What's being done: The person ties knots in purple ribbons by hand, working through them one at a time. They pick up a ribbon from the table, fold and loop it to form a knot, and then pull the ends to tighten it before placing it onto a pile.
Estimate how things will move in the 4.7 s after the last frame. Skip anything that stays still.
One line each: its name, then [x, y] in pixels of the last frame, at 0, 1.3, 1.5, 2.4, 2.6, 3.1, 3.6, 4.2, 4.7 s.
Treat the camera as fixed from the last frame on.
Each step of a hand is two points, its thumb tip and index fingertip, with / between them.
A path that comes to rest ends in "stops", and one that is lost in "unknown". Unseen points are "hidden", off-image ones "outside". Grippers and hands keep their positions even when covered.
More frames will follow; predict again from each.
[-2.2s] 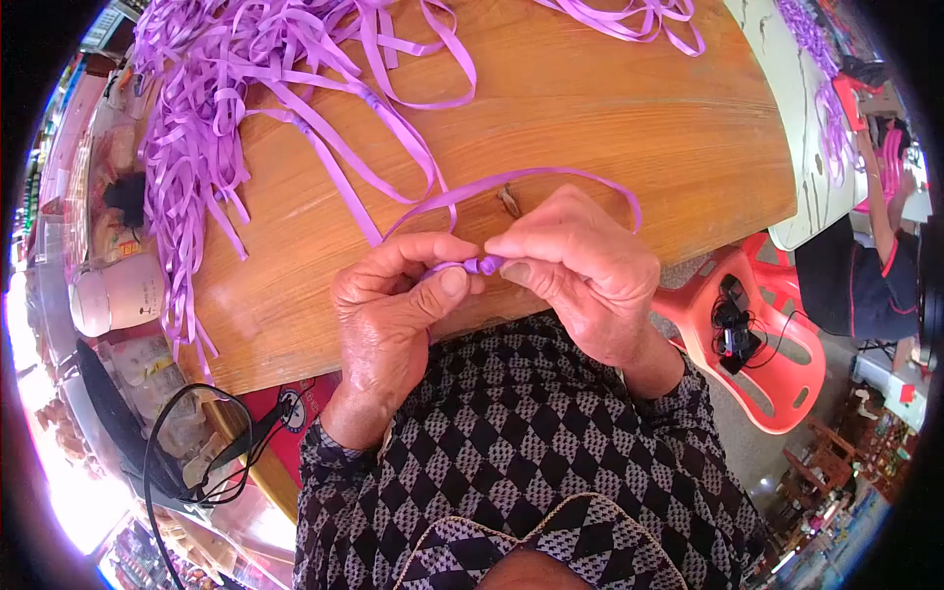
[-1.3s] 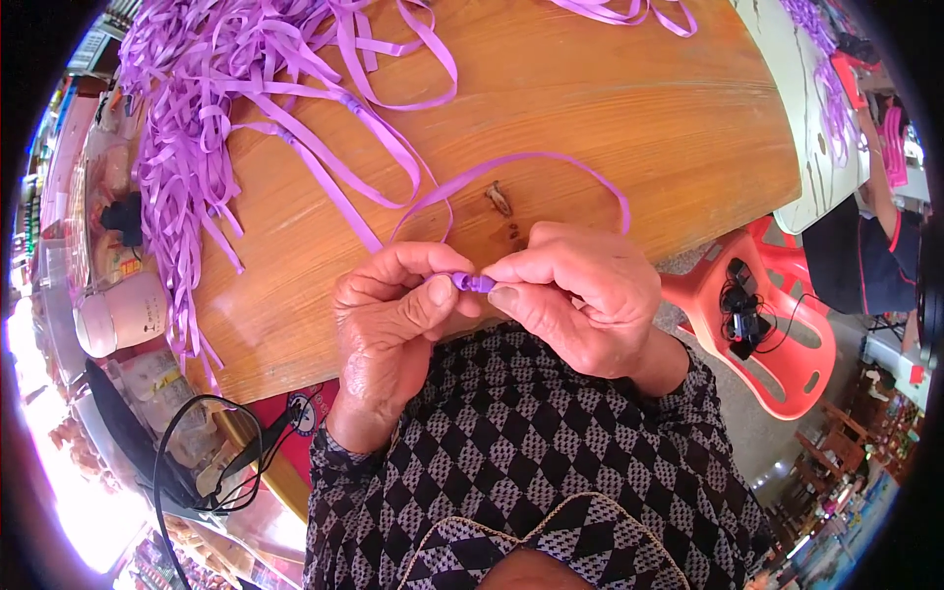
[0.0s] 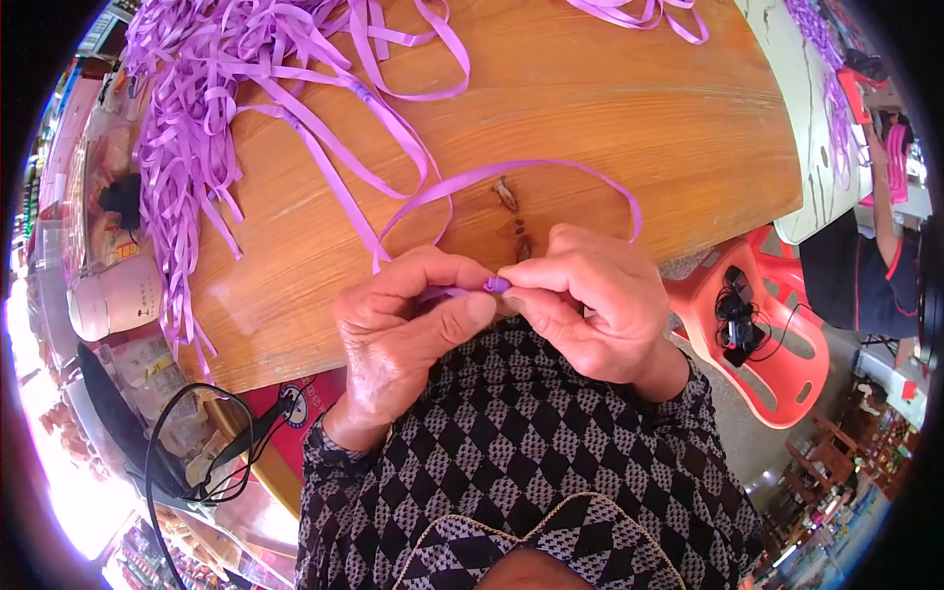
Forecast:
purple ribbon with clasp: [524, 164] [509, 163] [512, 166] [508, 165] [507, 166] [505, 169] [501, 172] [496, 180] [495, 182]
left hand: [486, 297]/[484, 270] [460, 298]/[464, 295] [455, 286]/[460, 271] [465, 287]/[466, 256] [469, 298]/[467, 269] [466, 288]/[456, 260] [462, 287]/[450, 264] [462, 289]/[454, 271] [471, 286]/[464, 273]
right hand: [517, 291]/[515, 273] [499, 305]/[506, 289] [501, 297]/[507, 283] [495, 286]/[501, 278] [496, 291]/[502, 282] [496, 292]/[500, 272] [486, 281]/[498, 260] [495, 284]/[496, 263] [499, 289]/[492, 262]

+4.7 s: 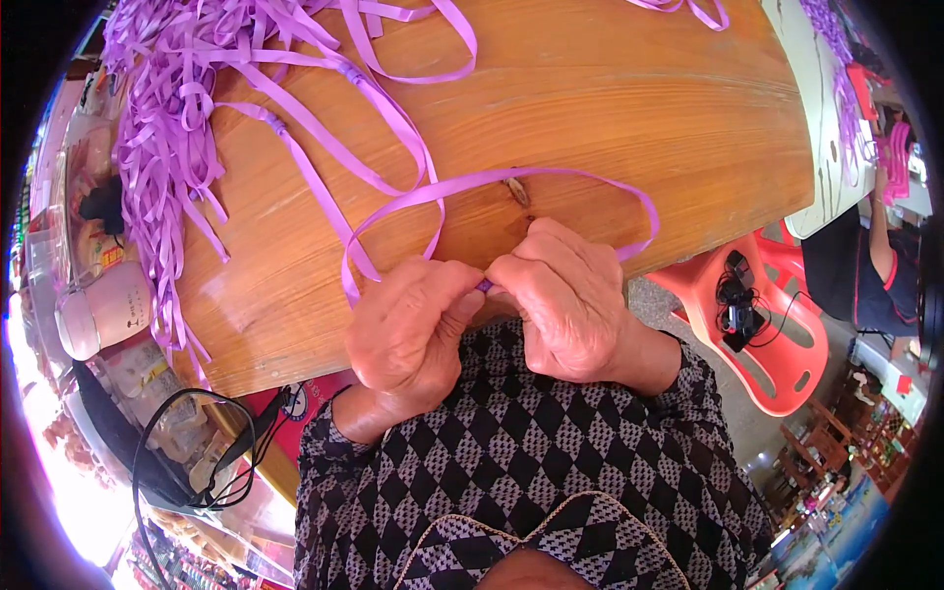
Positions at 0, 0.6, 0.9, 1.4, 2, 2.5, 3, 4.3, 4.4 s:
purple ribbon with clasp: [504, 174] [462, 193] [455, 204] [491, 195] [587, 201] hidden hidden hidden hidden
purple ribbon with clasp: [327, 204] [327, 204] [327, 204] [327, 204] [327, 204] [327, 204] [327, 204] [409, 353] [418, 359]
left hand: [479, 288]/[472, 275] [448, 283]/[443, 254] [441, 287]/[448, 268] [450, 275]/[451, 267] [375, 282]/[350, 215] [368, 271]/[351, 236] [316, 191]/[291, 196] [394, 437]/[354, 382] [396, 444]/[351, 374]
right hand: [509, 289]/[503, 265] [475, 269]/[477, 264] [480, 274]/[481, 274] [483, 273]/[491, 276] outside unknown

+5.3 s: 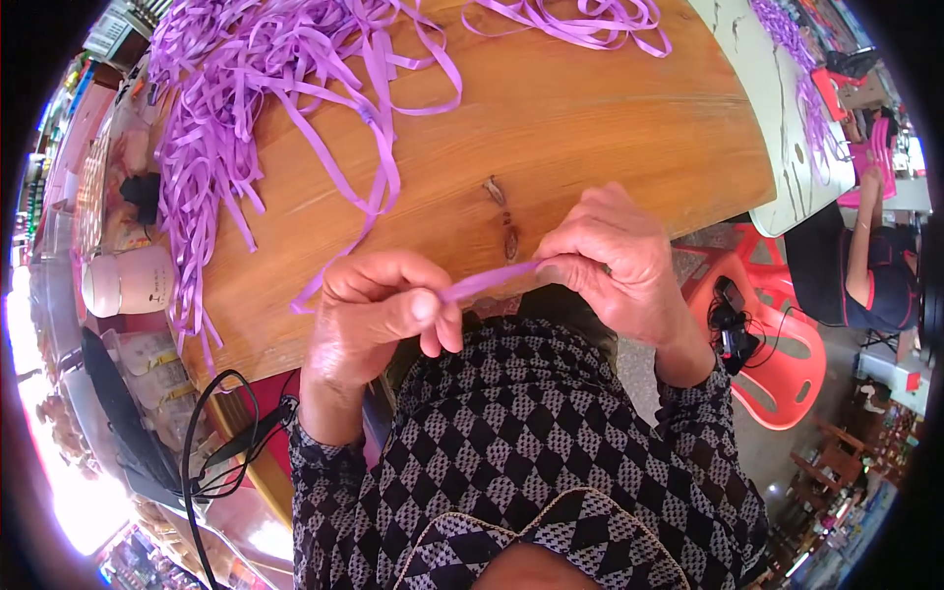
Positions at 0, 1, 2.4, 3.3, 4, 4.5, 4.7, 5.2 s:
purple ribbon with clasp: [354, 248] [361, 257] [372, 256] [379, 246] [378, 246] [376, 254] [378, 252] [381, 238]
left hand: [429, 298]/[447, 298] [472, 274]/[462, 260] [450, 274]/[448, 262] [450, 305]/[460, 296] [449, 280]/[454, 268] [459, 305]/[465, 270] [475, 288]/[471, 238] [437, 302]/[426, 260]
right hand: [537, 278]/[552, 259] [488, 268]/[489, 254] [472, 272]/[470, 250] [477, 285]/[478, 245] [503, 268]/[506, 244] [499, 274]/[503, 260] [492, 284]/[493, 273] [502, 275]/[511, 267]

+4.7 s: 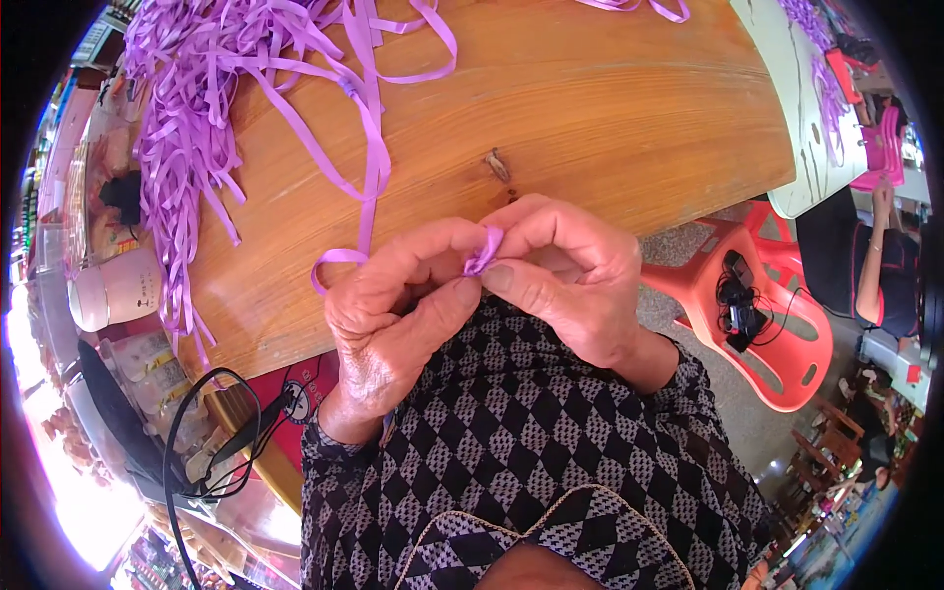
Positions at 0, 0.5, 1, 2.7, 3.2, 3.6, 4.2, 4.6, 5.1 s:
purple ribbon with clasp: [364, 243] [368, 226] [378, 228] [373, 224] [372, 229] [375, 224] [372, 233] [374, 236] [360, 230]
left hand: [477, 279]/[470, 222] [435, 293]/[421, 248] [491, 290]/[486, 237] [478, 287]/[479, 267] [470, 278]/[468, 266] [470, 277]/[465, 270] [470, 286]/[461, 279] [472, 314]/[460, 305] [141, 272]/[198, 324]
right hand: [495, 275]/[496, 262] [506, 264]/[517, 255] [504, 263]/[511, 253] [492, 293]/[489, 265] [488, 296]/[481, 254] [487, 288]/[487, 255] [489, 306]/[498, 275] [506, 316]/[516, 295] [403, 365]/[350, 261]

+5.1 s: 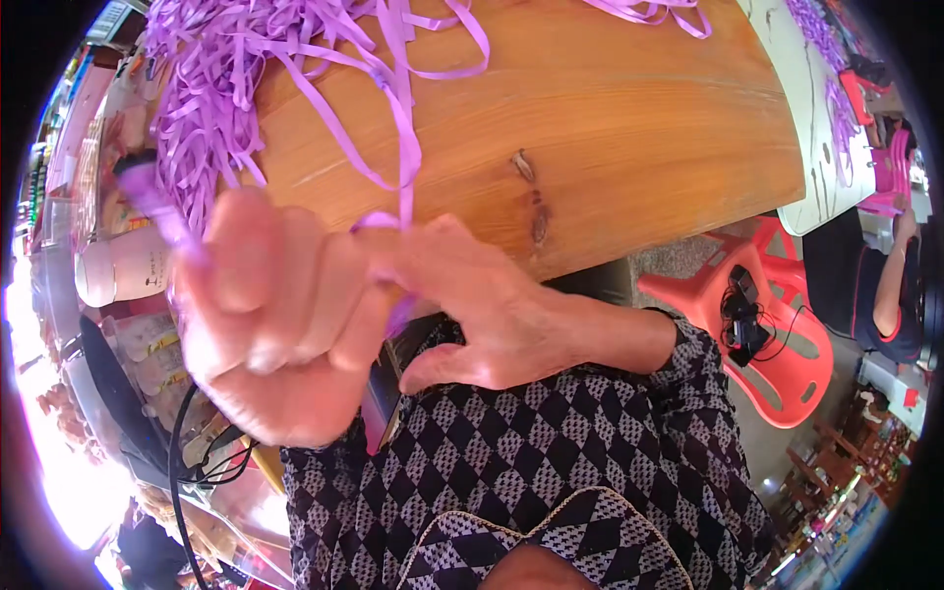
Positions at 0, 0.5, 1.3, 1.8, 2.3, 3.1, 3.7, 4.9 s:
purple ribbon with clasp: [386, 224] [395, 184] [285, 255] [296, 266] [299, 261] [299, 254] [300, 249] [386, 275]
left hand: [165, 252]/[222, 308] [149, 224]/[162, 206] [419, 244]/[448, 251] [494, 302]/[493, 269] [477, 271]/[467, 255] [462, 288]/[466, 277] [457, 278]/[467, 287] [405, 293]/[364, 202]
right hand: [417, 360]/[371, 254] [611, 165]/[613, 145] [573, 212]/[574, 196] [510, 270]/[508, 247] [489, 263]/[485, 244] [489, 280]/[495, 246] [487, 290]/[491, 250] [510, 289]/[516, 271]

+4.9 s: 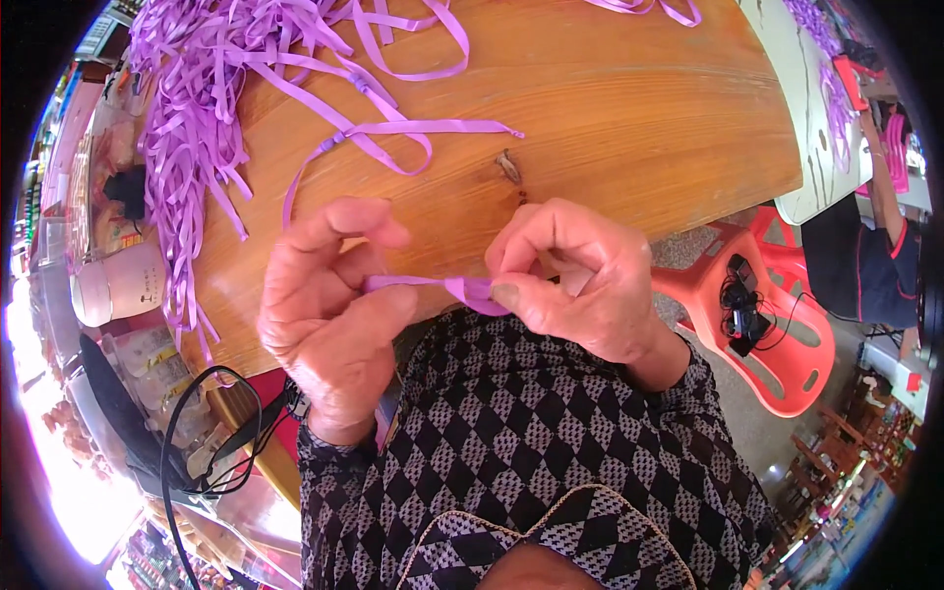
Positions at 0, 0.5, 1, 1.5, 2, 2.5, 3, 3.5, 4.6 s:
purple ribbon with clasp: [376, 282] [349, 280] [271, 274] [269, 270] [270, 267] [275, 268] [271, 268] [273, 262] [280, 256]
left hand: [397, 299]/[351, 207] [324, 295]/[266, 214] [467, 295]/[473, 226] [479, 273]/[484, 263] [486, 269]/[491, 260] [489, 276]/[502, 285] [492, 286]/[485, 267] [494, 273]/[490, 257] [495, 272]/[489, 262]
right hand: [506, 292]/[511, 274] [503, 322]/[507, 303] [510, 258]/[513, 266] [510, 266]/[523, 253] [502, 292]/[505, 238] [505, 305]/[503, 258] [529, 282]/[524, 241] [513, 284]/[517, 232] [505, 306]/[506, 248]

